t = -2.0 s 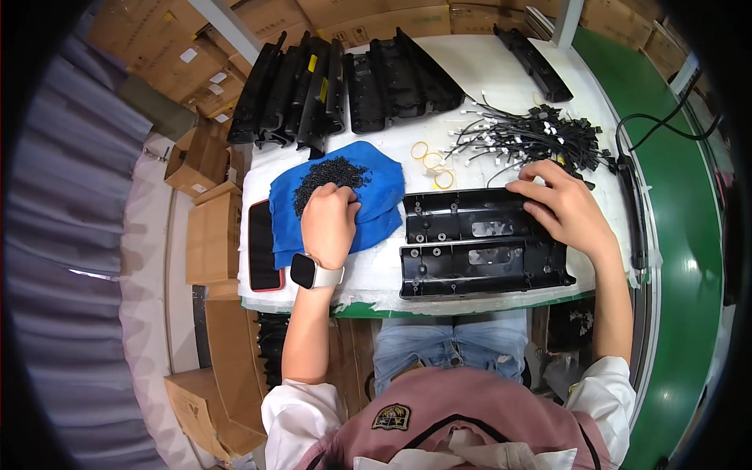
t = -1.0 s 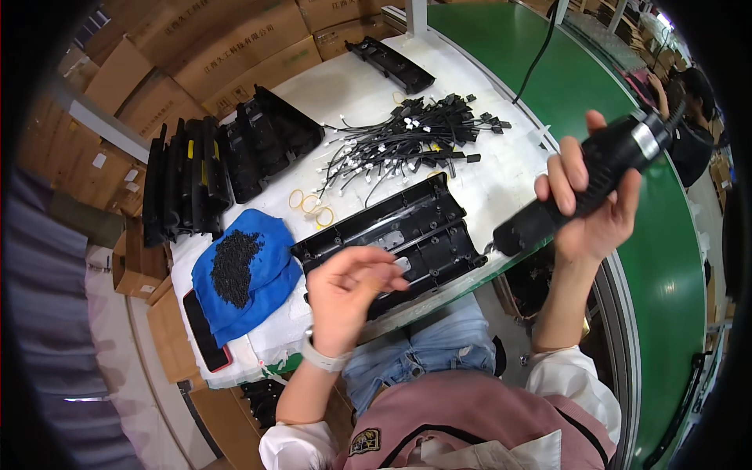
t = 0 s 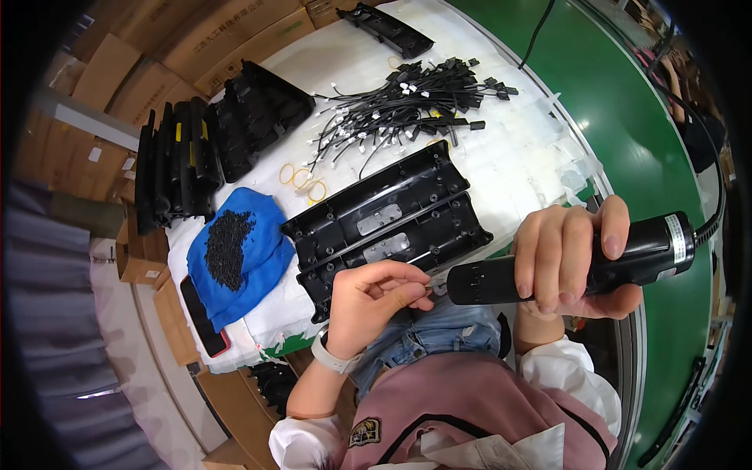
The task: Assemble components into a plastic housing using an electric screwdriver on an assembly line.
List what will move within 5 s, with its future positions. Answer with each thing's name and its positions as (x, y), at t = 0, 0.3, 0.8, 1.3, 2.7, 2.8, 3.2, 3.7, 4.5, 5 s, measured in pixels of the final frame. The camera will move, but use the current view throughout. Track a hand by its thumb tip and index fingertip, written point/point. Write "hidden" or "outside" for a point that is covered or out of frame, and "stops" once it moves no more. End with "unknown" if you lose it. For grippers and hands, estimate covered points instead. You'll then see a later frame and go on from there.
black electric screwdriver: (570, 266) (596, 256) (615, 265) (591, 257) (439, 207) (438, 205) (400, 202) (454, 231) (437, 247) (432, 256)
black cable with small board and white connector: hidden hidden (418, 53) (343, 203) (339, 224) (338, 225) (337, 223) (329, 233) stops
left hand: (419, 292)/(424, 279) (431, 171)/(449, 156) (428, 48)/(426, 39) (351, 193)/(366, 182) (372, 235)/(387, 226) (372, 235)/(377, 229) (372, 234)/(372, 234) (276, 221)/(272, 211) (243, 233)/(246, 233) (332, 268)/(334, 258)
right hand: (635, 306)/(617, 243) (655, 278)/(638, 228) (662, 286)/(646, 246) (649, 288)/(635, 231) (431, 284)/(414, 182) (413, 278)/(409, 187) (358, 250)/(383, 190) (467, 286)/(454, 177) (476, 315)/(436, 183) (519, 359)/(469, 219)

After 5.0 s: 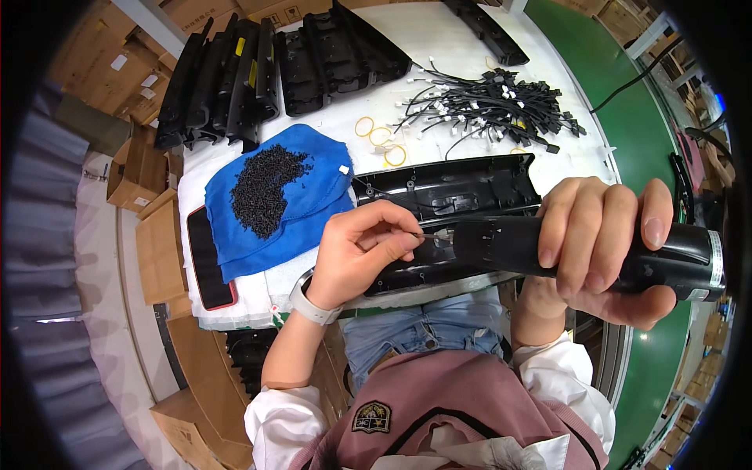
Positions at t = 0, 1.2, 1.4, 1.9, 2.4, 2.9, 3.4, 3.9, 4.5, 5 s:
black electric screwdriver: (582, 251) (572, 217) (563, 207) (555, 206) (579, 254) (613, 277) (613, 279) (620, 272) (634, 330) (628, 323)
left hand: (411, 240)/(415, 229) (389, 219)/(385, 209) (389, 218)/(385, 207) (393, 214)/(393, 206) (280, 179)/(275, 176) (418, 238)/(417, 226) (459, 279)/(468, 267) (495, 284)/(503, 258) (567, 119)/(568, 115) (442, 81)/(438, 68)
right hand: (657, 328)/(657, 233) (569, 251)/(554, 172) (555, 244)/(542, 168) (478, 237)/(502, 187) (550, 308)/(555, 229) (664, 330)/(656, 269) (663, 322)/(653, 267) (672, 293)/(660, 248) (662, 358)/(662, 321) (654, 349)/(650, 312)

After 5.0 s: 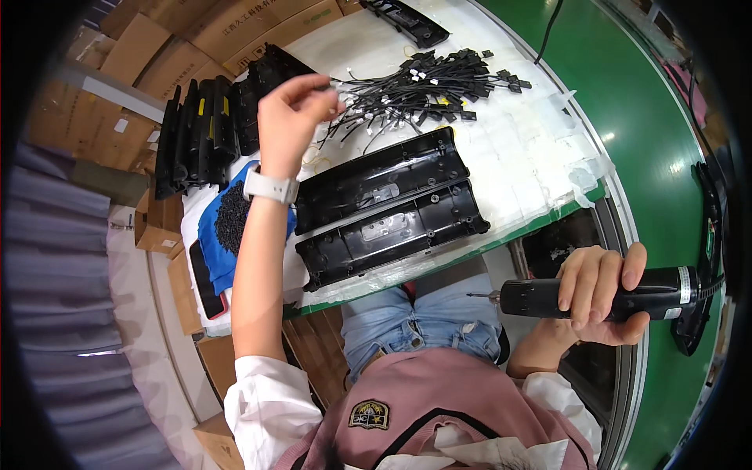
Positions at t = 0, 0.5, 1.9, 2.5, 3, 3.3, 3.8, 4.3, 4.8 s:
black electric screwdriver: (597, 296) (565, 302) (400, 131) (463, 163) (494, 191) (500, 218) (492, 227) (441, 140) (420, 146)
black cable with small board and white connector: (343, 108) (352, 221) (347, 224) (355, 223) (355, 223) (355, 223) (355, 223) hidden hidden
left hand: (330, 91)/(329, 81) (366, 231)/(363, 222) (378, 239)/(373, 236) (293, 207)/(295, 202) (261, 205)/(254, 207) (341, 252)/(338, 249) (357, 264)/(353, 259) (350, 242)/(338, 220) (348, 240)/(340, 224)
right hand: (642, 329)/(630, 277) (603, 369)/(591, 291) (309, 187)/(321, 158) (361, 207)/(366, 151) (474, 251)/(433, 155) (565, 252)/(500, 157) (572, 263)/(489, 168) (345, 172)/(341, 135) (311, 183)/(327, 140)

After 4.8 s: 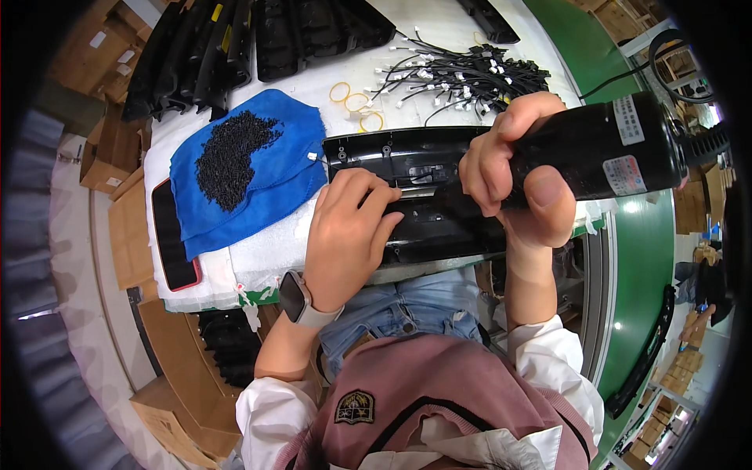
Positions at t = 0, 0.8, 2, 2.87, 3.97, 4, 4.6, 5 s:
black electric screwdriver: (558, 159) (551, 162) hidden hidden (597, 173) stops
black plastic housing: (414, 156) (414, 156) (219, 351) (260, 327) hidden hidden hidden hidden
black plastic housing: (421, 227) (421, 227) (223, 344) (258, 313) hidden hidden hidden hidden
black plastic housing: (317, 23) (317, 23) hidden hidden (347, 3) outside (428, 134) (439, 150)
black plastic housing: (362, 19) (362, 19) hidden hidden outside outside (443, 178) (451, 222)
left hand: (393, 217)/(393, 197) (397, 208)/(394, 197) (224, 370)/(229, 371) (309, 353)/(314, 349) (276, 252)/(273, 251) (275, 251)/(272, 249) (290, 247)/(287, 242) (213, 176)/(201, 176)
right hand: (545, 172)/(504, 113) (461, 177)/(472, 140) (570, 107)/(591, 88) (494, 93)/(499, 67) (358, 9)/(374, 11) (363, 5)/(380, 9) (495, 171)/(501, 149) (503, 208)/(509, 188)

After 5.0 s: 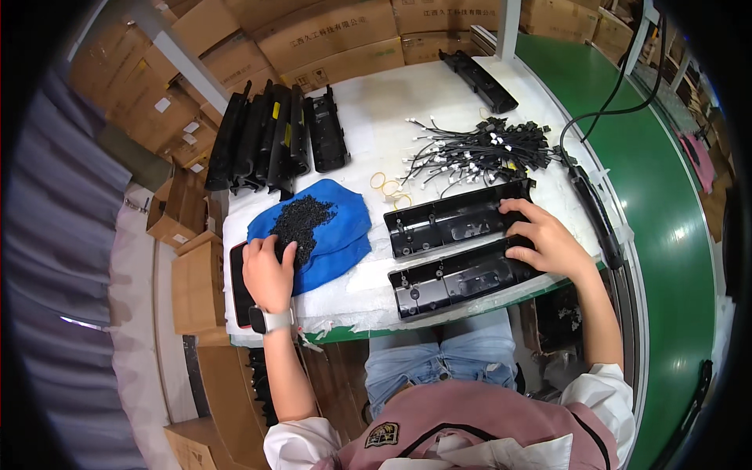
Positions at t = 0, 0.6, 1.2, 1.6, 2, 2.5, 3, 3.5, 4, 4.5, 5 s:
black electric screwdriver: (591, 209) (591, 209) (641, 212) (625, 262) (617, 254) (638, 293) (639, 293) (632, 293) (629, 292) (634, 299) (638, 304)
black cable with small board and white connector: hidden hidden hidden hidden hidden (522, 172) (475, 114) (454, 119) (497, 132) (520, 179) (387, 84)
left hand: (284, 244)/(274, 243) (284, 232)/(275, 242) (411, 251)/(413, 241) (492, 292)/(502, 279) (486, 303)/(495, 286) (524, 184)/(525, 174) (498, 101)/(496, 102) (448, 95)/(452, 102) (501, 130)/(504, 130) (522, 188)/(524, 179) (382, 40)/(380, 44)
right hand: (515, 259)/(518, 241) (549, 213)/(554, 181) (679, 204)/(648, 155) (677, 280)/(662, 221) (659, 261)/(639, 221) (677, 301)/(666, 266) (673, 300)/(663, 268) (670, 300)/(657, 264) (664, 300)/(653, 264) (670, 309)/(658, 274) (672, 314)/(661, 279)

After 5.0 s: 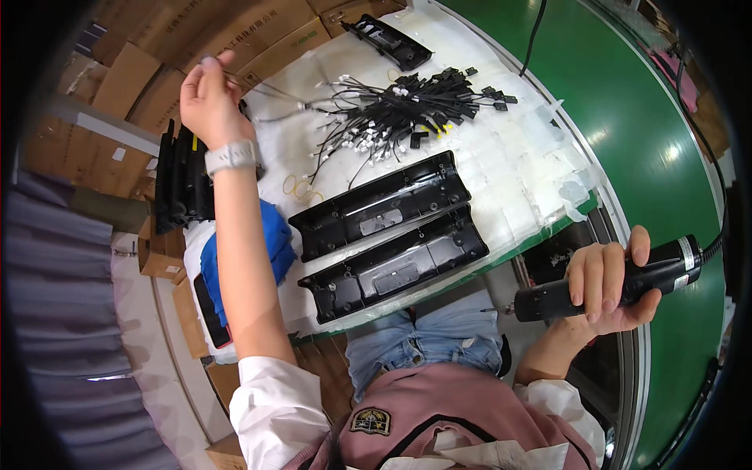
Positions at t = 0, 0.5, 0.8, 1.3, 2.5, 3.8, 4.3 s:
black electric screwdriver: (609, 283) (589, 293) (577, 297) (529, 280) (372, 209) (428, 249) (372, 264)
black cable with small board and white connector: (261, 89) (320, 95) (251, 84) (335, 227) (379, 233) (333, 252) (333, 252)
left hand: (227, 55)/(230, 59) (293, 80)/(291, 73) (207, 92)/(208, 83) (379, 216)/(379, 207) (389, 222)/(384, 219) (241, 246)/(236, 247) (274, 258)/(278, 254)
right hand: (659, 299)/(642, 249) (646, 314)/(628, 255) (638, 318)/(618, 257) (627, 346)/(602, 236) (367, 269)/(378, 180) (458, 296)/(444, 199) (450, 355)/(394, 211)

